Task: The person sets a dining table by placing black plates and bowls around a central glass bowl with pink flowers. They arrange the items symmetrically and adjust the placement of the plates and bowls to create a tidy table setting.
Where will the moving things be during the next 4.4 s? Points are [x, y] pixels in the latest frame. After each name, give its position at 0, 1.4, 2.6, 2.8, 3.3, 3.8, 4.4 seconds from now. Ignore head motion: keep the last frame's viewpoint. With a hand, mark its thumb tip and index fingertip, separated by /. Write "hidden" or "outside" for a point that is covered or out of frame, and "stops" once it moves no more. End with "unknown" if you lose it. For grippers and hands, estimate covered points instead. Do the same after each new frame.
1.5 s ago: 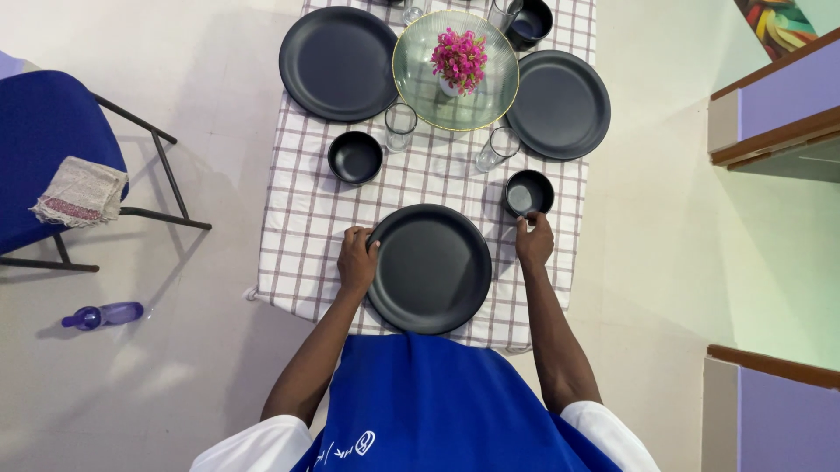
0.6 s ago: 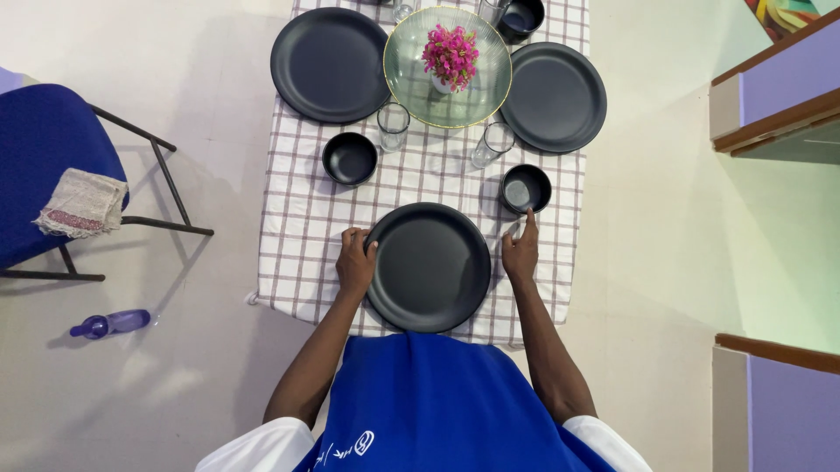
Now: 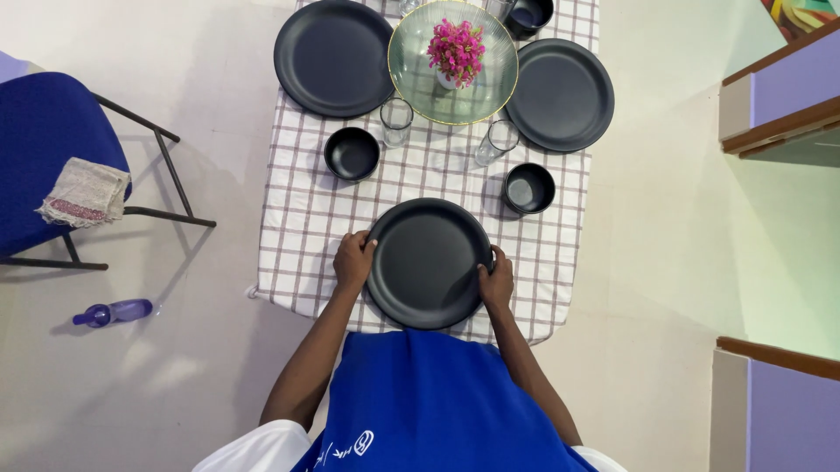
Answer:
left hand: [374, 240]/[369, 234] [380, 288]/[379, 288] [538, 321]/[531, 320] [561, 298]/[556, 296] [648, 209]/[641, 207] [612, 129]/[596, 121] [596, 94]/[581, 94]
right hand: [480, 266]/[494, 246] [518, 307]/[512, 322] [586, 285]/[580, 285] [621, 266]/[612, 266] [709, 189]/[698, 191] [654, 86]/[645, 91] [596, 19]/[594, 10]

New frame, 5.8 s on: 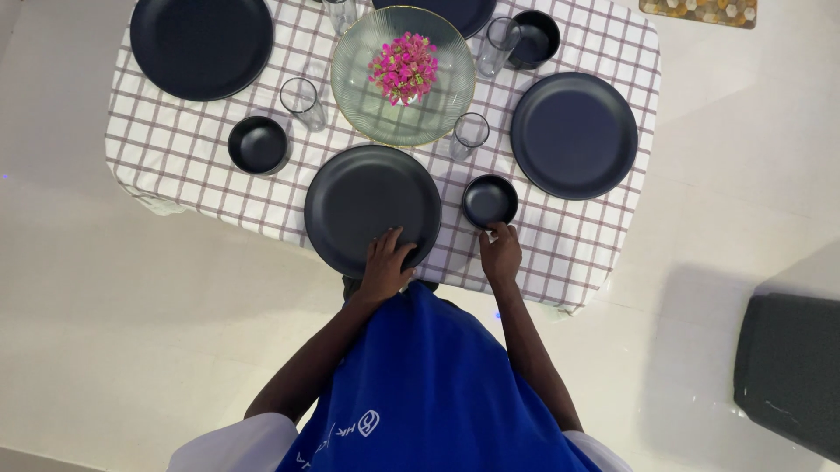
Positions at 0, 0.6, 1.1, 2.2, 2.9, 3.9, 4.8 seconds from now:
left hand: [415, 272]/[413, 245] [412, 275]/[413, 247] [407, 276]/[415, 246] [513, 322]/[517, 304] [628, 268]/[625, 254] [597, 190]/[575, 190] [609, 196]/[587, 198]
right hand: [483, 234]/[491, 228] [488, 236]/[504, 219] [455, 261]/[460, 244] [565, 332]/[574, 316] [669, 270]/[668, 258] [624, 90]/[620, 88] [632, 96]/[629, 93]

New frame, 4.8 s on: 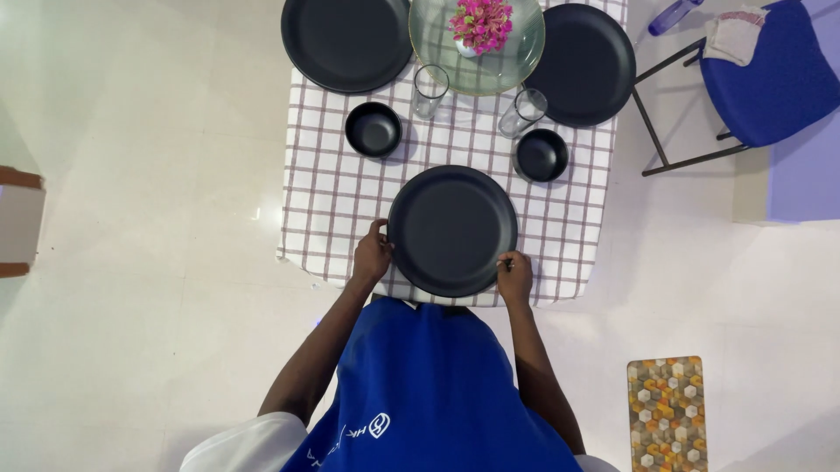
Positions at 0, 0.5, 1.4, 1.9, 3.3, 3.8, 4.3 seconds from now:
small black bowl: [541, 155] [542, 155] [546, 173] stops
left hand: [390, 245]/[385, 222] [388, 166]/[378, 144] [375, 171]/[375, 164] [377, 174]/[374, 166] [431, 98]/[421, 50] [436, 102]/[408, 44] [419, 250]/[416, 251]
right hand: [500, 263]/[502, 259] [536, 195]/[548, 177] [541, 202]/[546, 196] [540, 203]/[548, 195] [519, 108]/[553, 74] [525, 118]/[566, 84] [536, 235]/[537, 242]

